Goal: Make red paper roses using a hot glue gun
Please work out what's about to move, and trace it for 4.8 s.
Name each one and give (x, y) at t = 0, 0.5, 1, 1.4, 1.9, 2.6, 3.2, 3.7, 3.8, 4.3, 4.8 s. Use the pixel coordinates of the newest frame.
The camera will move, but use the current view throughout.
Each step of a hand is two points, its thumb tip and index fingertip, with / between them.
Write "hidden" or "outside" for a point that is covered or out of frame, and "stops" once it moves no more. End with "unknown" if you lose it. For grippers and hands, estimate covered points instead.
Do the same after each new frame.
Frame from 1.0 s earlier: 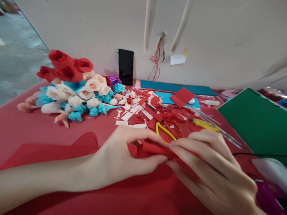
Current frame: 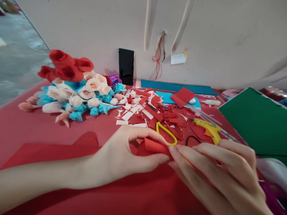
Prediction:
red paper rose bud on a thin stem: (156, 146) (155, 146) (154, 144) (154, 142) (154, 141) (154, 139) (161, 126) (165, 125) (165, 125) (181, 115) (181, 111)
left hand: (165, 155)/(169, 149) (162, 153)/(168, 143) (160, 150)/(169, 145) (159, 146)/(165, 140) (159, 147)/(166, 140) (160, 148)/(167, 142) (163, 141)/(163, 124) (165, 140)/(164, 146) (163, 139)/(163, 140) (155, 130)/(155, 145) (159, 137)/(157, 138)

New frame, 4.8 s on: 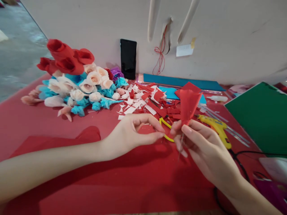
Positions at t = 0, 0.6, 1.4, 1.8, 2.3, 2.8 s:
red paper rose bud on a thin stem: (189, 105) (180, 104) (184, 101) (171, 117) (166, 120) (167, 118)
left hand: (164, 133)/(162, 133) (150, 114)/(156, 107) (149, 111)/(154, 97) (162, 130)/(170, 126) (164, 138)/(164, 140) (166, 136)/(162, 141)
right hand: (182, 126)/(176, 131) (180, 116)/(175, 124) (178, 121)/(174, 129) (162, 140)/(162, 146) (158, 146)/(161, 152) (159, 141)/(160, 149)

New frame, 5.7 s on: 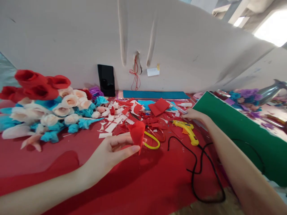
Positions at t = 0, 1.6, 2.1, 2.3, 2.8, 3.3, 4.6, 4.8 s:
bunch of clear glue sticks: (191, 117) (187, 112) (196, 104) (202, 99) (214, 89) (219, 85) (209, 89) (200, 90)
left hand: (140, 148)/(135, 156) (140, 147)/(137, 155) (141, 147)/(136, 156) (141, 147)/(138, 155) (139, 147)/(137, 153) (140, 146)/(136, 153) (139, 148)/(139, 150) (139, 149)/(136, 155)

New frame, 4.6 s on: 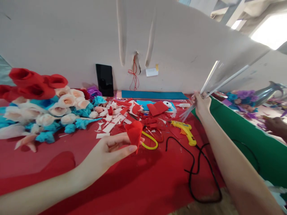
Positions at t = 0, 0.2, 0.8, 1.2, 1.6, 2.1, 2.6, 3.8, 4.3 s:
red paper rose bud on a thin stem: (135, 133) (135, 133) (144, 145) (143, 143) (143, 143) (144, 144) (143, 143) (130, 123) (136, 126)
bunch of clear glue sticks: (207, 90) (198, 91) (148, 92) (142, 95) (141, 95) (141, 96) (140, 94) (147, 95) (147, 95)
left hand: (137, 148)/(136, 150) (137, 149)/(133, 155) (143, 155)/(146, 154) (143, 153)/(145, 151) (142, 154)/(144, 152) (141, 156)/(144, 154) (143, 153)/(146, 154) (139, 138)/(140, 136) (137, 149)/(141, 144)
right hand: (196, 91)/(194, 91) (187, 96)/(186, 96) (150, 90)/(150, 88) (145, 95)/(145, 93) (146, 96)/(146, 94) (147, 97)/(146, 95) (146, 96)/(145, 94) (143, 140)/(134, 145) (144, 141)/(142, 152)

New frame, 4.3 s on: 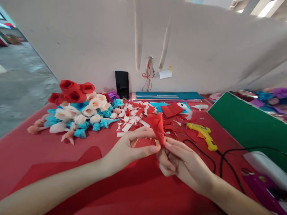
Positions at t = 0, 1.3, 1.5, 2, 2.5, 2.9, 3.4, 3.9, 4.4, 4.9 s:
red paper rose bud on a thin stem: (157, 127) (150, 143) (151, 144) (151, 146) (150, 146) (149, 146) (149, 147) (149, 147) (149, 146) (153, 132)
red paper petal: (93, 153) (93, 153) (93, 153) (93, 153) (93, 153) (93, 153) (93, 153) (89, 150) (89, 146) (146, 125)
left hand: (159, 148)/(163, 144) (125, 151)/(130, 155) (125, 157)/(130, 159) (101, 147)/(109, 146) (91, 158)/(95, 157) (89, 154)/(94, 155) (87, 155)/(91, 155) (88, 148)/(88, 150) (85, 135)/(85, 132) (153, 129)/(152, 119)
right hand: (164, 141)/(163, 151) (154, 150)/(153, 161) (155, 150)/(155, 163) (154, 151)/(155, 164) (153, 152)/(152, 163) (152, 153)/(151, 163) (152, 153)/(150, 163) (151, 154)/(150, 163) (153, 153)/(154, 164) (156, 148)/(154, 147)

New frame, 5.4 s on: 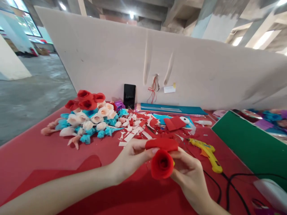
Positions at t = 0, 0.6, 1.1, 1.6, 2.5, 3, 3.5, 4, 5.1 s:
red paper rose bud on a thin stem: (162, 164) (167, 155) (165, 152) (158, 140) (166, 142) (159, 155) (151, 163) (150, 176) hidden
red paper petal: (162, 145) (163, 144) (162, 143) (157, 132) (166, 136) (164, 148) (163, 160) (171, 171) (164, 172)
left hand: (159, 149)/(168, 148) (163, 164)/(171, 152) (165, 165)/(169, 159) (157, 147)/(162, 143) (152, 140)/(166, 135) (156, 167)/(160, 156) (161, 175)/(159, 161) (155, 173)/(183, 166) (155, 169)/(160, 168)
right hand: (161, 167)/(163, 160) (157, 168)/(160, 161) (157, 166)/(159, 154) (162, 158)/(162, 144) (167, 155)/(162, 144) (165, 169)/(160, 168) (162, 176)/(160, 170) (164, 176)/(168, 177) (171, 180)/(165, 178)

